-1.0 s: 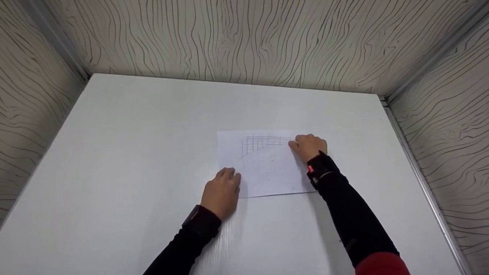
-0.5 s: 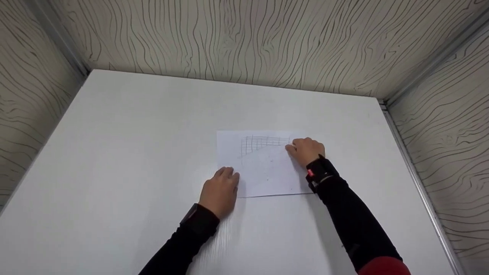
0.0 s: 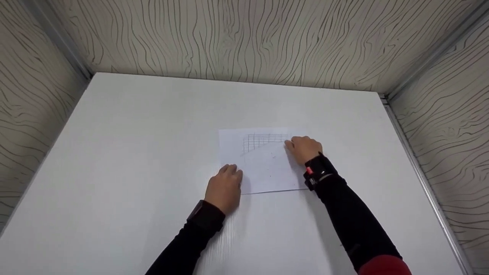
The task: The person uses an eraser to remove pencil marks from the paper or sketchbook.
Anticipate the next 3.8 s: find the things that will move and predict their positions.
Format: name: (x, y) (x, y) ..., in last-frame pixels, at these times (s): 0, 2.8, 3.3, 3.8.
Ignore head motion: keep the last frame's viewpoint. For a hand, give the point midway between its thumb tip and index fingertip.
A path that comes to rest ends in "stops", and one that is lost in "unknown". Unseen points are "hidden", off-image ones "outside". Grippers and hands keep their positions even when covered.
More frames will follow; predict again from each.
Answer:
small white eraser: (290, 141) (263, 153) (264, 155) (256, 151)
right hand: (293, 154) (264, 163) (268, 166) (264, 162)

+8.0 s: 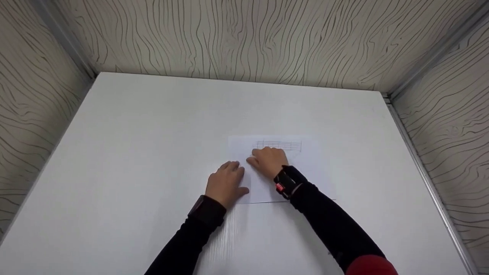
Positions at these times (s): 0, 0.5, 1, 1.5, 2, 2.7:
small white eraser: (252, 156) (265, 151) (275, 150) (266, 153) (260, 153) (268, 150)
right hand: (263, 165) (272, 162) (280, 162) (273, 163) (268, 164) (274, 160)

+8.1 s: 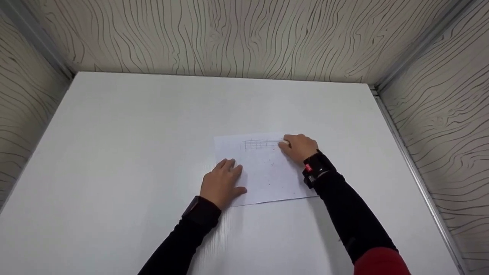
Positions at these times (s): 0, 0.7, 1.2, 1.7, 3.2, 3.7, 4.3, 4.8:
small white eraser: (286, 142) (297, 133) (291, 134) (290, 137) hidden (277, 139) (276, 141) (287, 138)
right hand: (291, 152) (300, 144) (295, 145) (296, 147) unknown

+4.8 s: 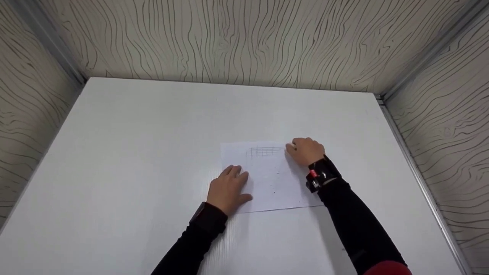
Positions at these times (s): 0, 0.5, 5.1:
small white eraser: (293, 145) hidden (270, 151)

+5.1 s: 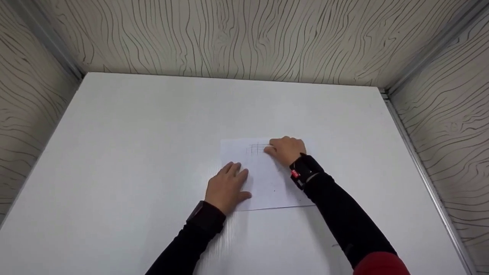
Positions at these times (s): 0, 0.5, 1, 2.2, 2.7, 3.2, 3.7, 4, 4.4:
small white eraser: (270, 147) (269, 148) hidden (265, 146) (262, 148) (261, 148) (259, 147) (269, 137) (260, 145)

